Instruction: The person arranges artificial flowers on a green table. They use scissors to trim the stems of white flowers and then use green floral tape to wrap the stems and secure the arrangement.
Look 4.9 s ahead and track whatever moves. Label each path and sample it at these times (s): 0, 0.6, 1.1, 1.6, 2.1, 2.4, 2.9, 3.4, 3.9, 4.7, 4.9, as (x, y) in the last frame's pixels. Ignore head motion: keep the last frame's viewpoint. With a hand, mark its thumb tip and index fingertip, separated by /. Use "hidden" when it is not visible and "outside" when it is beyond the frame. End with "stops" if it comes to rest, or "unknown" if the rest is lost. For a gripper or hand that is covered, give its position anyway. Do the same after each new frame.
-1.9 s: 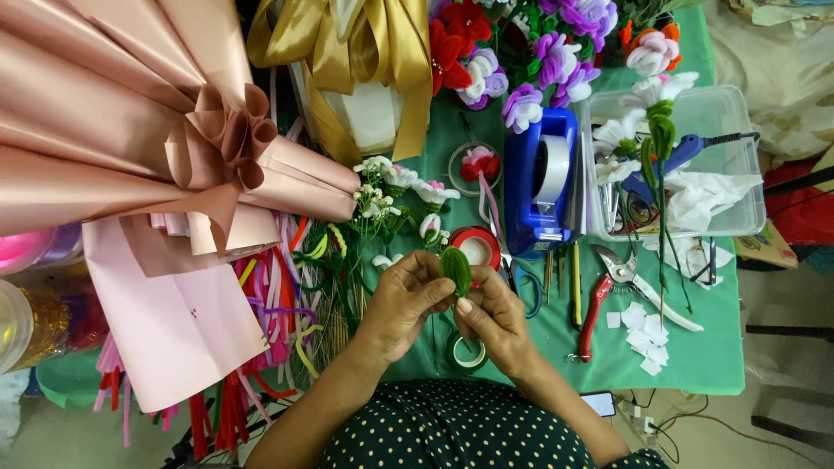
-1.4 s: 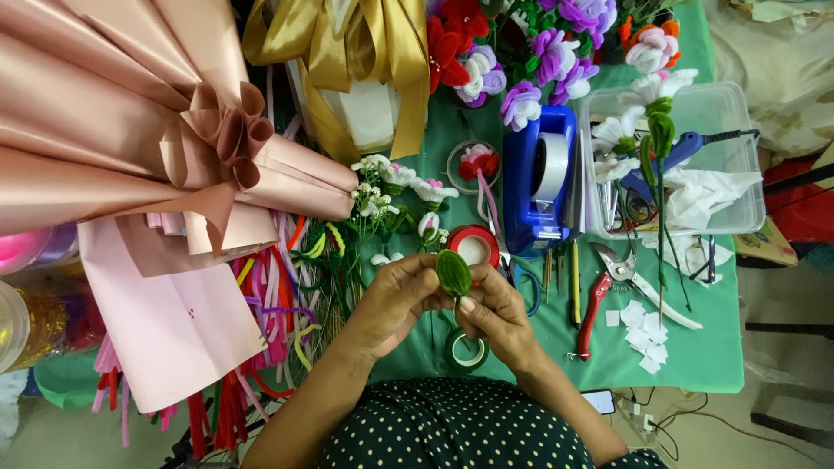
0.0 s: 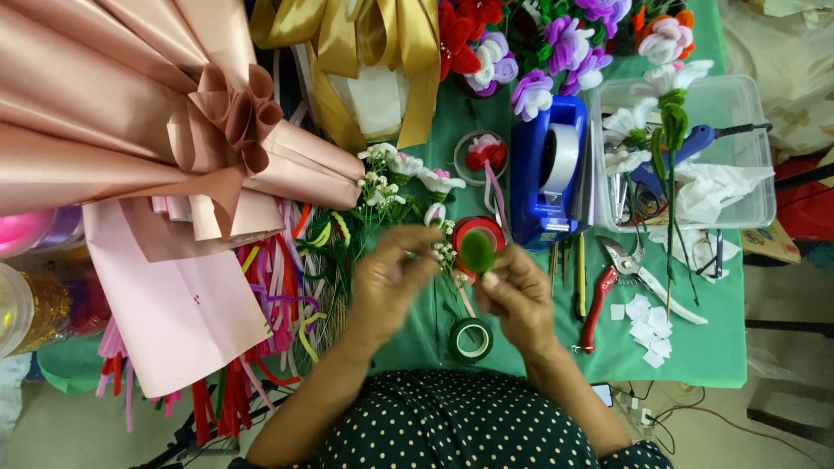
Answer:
green pipe-cleaner leaf on wire stem: (478, 251) (505, 247) (480, 232) (451, 228) (456, 218) (457, 210) (454, 212) (459, 210) (647, 151) (461, 163) (463, 161)
white and pink flower bud: (435, 216) (435, 216) (423, 208) (407, 208) (423, 189) (423, 173) (391, 193) (396, 205) (398, 206) (371, 225) (387, 216)
left hand: (444, 262)/(442, 236) (433, 258)/(418, 249) (428, 248)/(433, 245) (427, 242)/(436, 237) (447, 235)/(447, 224) (449, 224)/(450, 212) (428, 229)/(433, 221) (425, 242)/(434, 235) (417, 247)/(425, 239) (385, 261)/(396, 259) (400, 253)/(408, 251)
right hand: (488, 275)/(484, 267) (512, 271)/(511, 264) (487, 262)/(487, 251) (455, 255)/(453, 245) (457, 250)/(455, 240) (464, 241)/(461, 232) (466, 239)/(466, 231) (468, 237)/(467, 229) (616, 190)/(633, 192) (476, 201)/(483, 165) (437, 280)/(428, 243)

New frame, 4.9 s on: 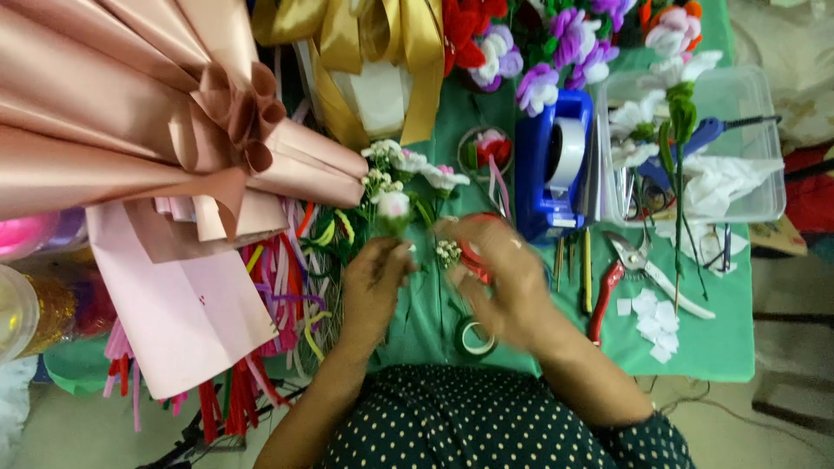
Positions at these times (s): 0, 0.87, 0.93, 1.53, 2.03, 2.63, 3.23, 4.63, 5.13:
white and pink flower bud: (392, 211) (444, 224) (421, 220) (369, 228) (307, 240) (416, 241) (483, 220) (472, 214) (475, 211)
left hand: (406, 248)/(414, 246) (449, 273)/(457, 270) (429, 265)/(437, 260) (383, 263)/(392, 258) (326, 271)/(339, 266) (406, 279)/(407, 265) (384, 294)/(361, 292) (450, 289)/(452, 290) (462, 283)/(461, 286)
right hand: (446, 274)/(436, 237) (412, 435)/(370, 428) (448, 405)/(408, 398) (550, 273)/(538, 252) (480, 286)/(474, 274) (437, 280)/(423, 293) (489, 268)/(472, 275) (459, 263)/(445, 266) (461, 264)/(448, 271)

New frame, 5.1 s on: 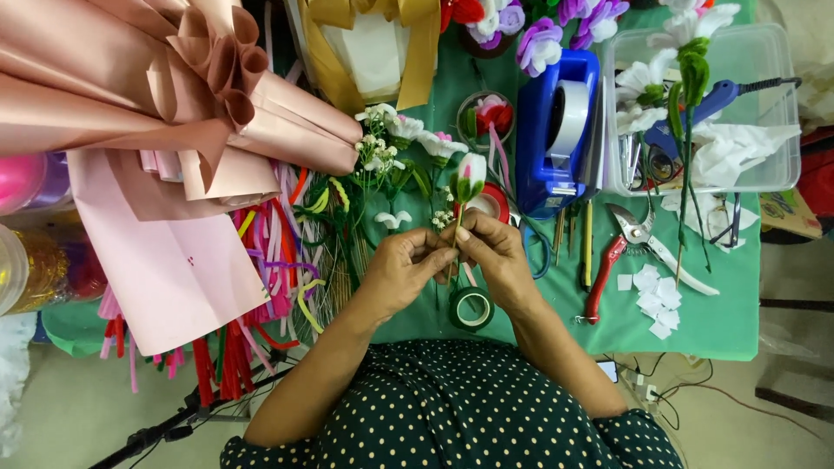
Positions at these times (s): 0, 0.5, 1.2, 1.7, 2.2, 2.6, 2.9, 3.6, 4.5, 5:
white and pink flower bud: (470, 176) (472, 175) (438, 190) (432, 196) (459, 170) (374, 208) (403, 186) (482, 182) stops
short wooden stick: (452, 258) (464, 256) (454, 270) (395, 234) (333, 196) (391, 248) (377, 254) hidden hidden hidden
left hand: (456, 251)/(456, 255) (444, 230)/(449, 221) (443, 227)/(444, 238) (440, 224)/(439, 230) (334, 220)/(344, 211) (384, 238)/(386, 239) (350, 239)/(354, 240) (377, 229)/(377, 215) (346, 230)/(350, 244) (355, 248)/(348, 255)
right hand: (455, 230)/(442, 238) (463, 222)/(455, 240) (441, 246)/(433, 257) (439, 245)/(425, 260) (465, 228)/(449, 232) (402, 255)/(392, 262) (419, 242)/(404, 243) (481, 240)/(461, 237) stops

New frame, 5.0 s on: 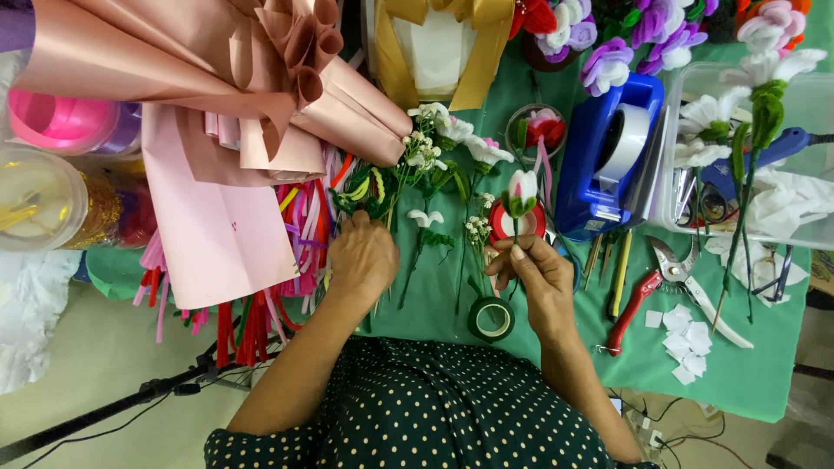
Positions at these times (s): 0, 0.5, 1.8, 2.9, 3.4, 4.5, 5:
white and pink flower bud: (521, 191) (514, 191) (554, 154) (492, 170) (449, 158) (486, 205) (499, 220)
green floral tape roll: (491, 319) (491, 319) (491, 319) (491, 319) (491, 319) (536, 321) (534, 287)
long thin wooden stick: (388, 228) (402, 283) (501, 256) (477, 261) (457, 253) (487, 275) (482, 269)
left hand: (383, 242)/(375, 247) (405, 261)/(397, 263) (478, 259)/(479, 247) (491, 206)/(494, 221) (459, 211)/(468, 206) (462, 230)/(468, 222) (467, 231)/(475, 227)
right hand: (512, 248)/(495, 244) (507, 247)/(489, 243) (515, 214)/(500, 213) (485, 234)/(468, 242) (513, 248)/(504, 225) (523, 297)/(514, 282) (530, 254)/(512, 239)

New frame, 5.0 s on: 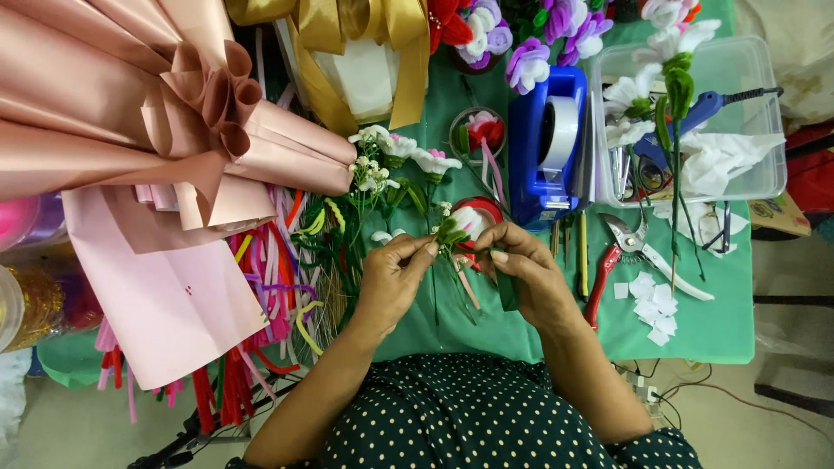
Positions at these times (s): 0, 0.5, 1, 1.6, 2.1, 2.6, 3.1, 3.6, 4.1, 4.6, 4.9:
white and pink flower bud: (461, 227) (470, 227) (467, 187) (465, 164) (457, 144) (449, 136) (462, 149) (465, 153) (464, 158) (477, 167) (481, 186)
green floral tape roll: (507, 287) (490, 287) (492, 268) (493, 250) (467, 212) (466, 201) (476, 191) hidden hidden hidden (487, 234)
long thin wooden stick: (455, 278) (433, 290) (425, 286) (428, 258) (424, 242) (423, 227) (436, 246) (440, 247) (443, 248) (422, 281) (425, 285)
left hand: (433, 244)/(440, 238) (437, 241)/(446, 232) (450, 224)/(454, 211) (450, 201)/(457, 192) (444, 182)/(450, 173) (439, 173)/(442, 163) (449, 190)/(450, 175) (443, 198)/(430, 157) (441, 197)/(447, 175) (450, 207)/(456, 192) (454, 220)/(463, 214)
right hand: (496, 256)/(477, 244) (495, 260)/(474, 247) (487, 243)/(473, 234) (480, 236)/(474, 223) (466, 198)/(459, 179) (460, 191)/(458, 195) (454, 181)/(458, 187) (460, 177)/(463, 196) (459, 182)/(461, 197) (465, 187)/(459, 189) (465, 212)/(460, 203)

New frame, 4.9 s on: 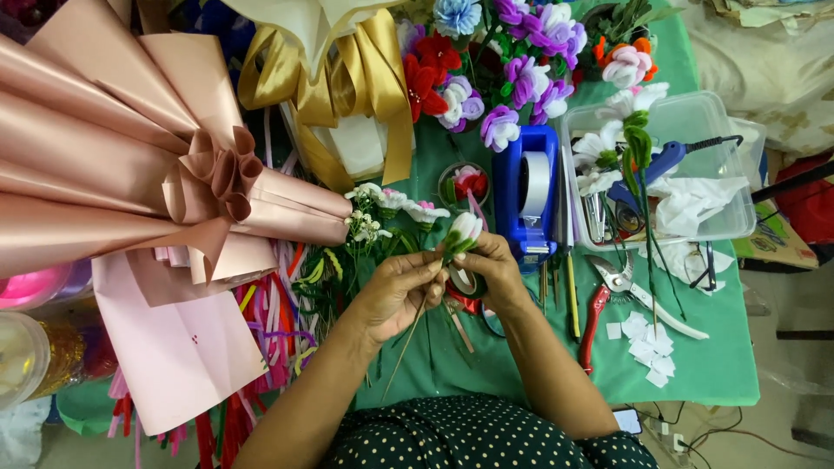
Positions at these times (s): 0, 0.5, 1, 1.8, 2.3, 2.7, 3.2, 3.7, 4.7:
white and pink flower bud: (463, 233) (449, 233) (456, 233) (456, 215) (462, 214) (471, 219) (465, 215) (465, 211) (472, 210)
long thin wooden stick: (413, 328) (416, 333) (429, 328) (431, 331) (422, 336) (442, 329) (454, 317) (445, 320) (456, 325)
left hand: (439, 265)/(448, 259) (451, 269)/(452, 270) (451, 261)/(461, 278) (447, 243)/(458, 258) (454, 251)/(462, 260) (460, 249)/(470, 267) (456, 257)/(445, 246) (455, 254)/(457, 239) (477, 259)/(476, 252)
right hand: (448, 258)/(443, 249) (452, 256)/(440, 241) (455, 260)/(447, 256) (452, 250)/(447, 260) (461, 241)/(459, 245) (467, 244)/(462, 248) (465, 240)/(464, 245) (464, 238)/(463, 242) (477, 237)/(470, 240)

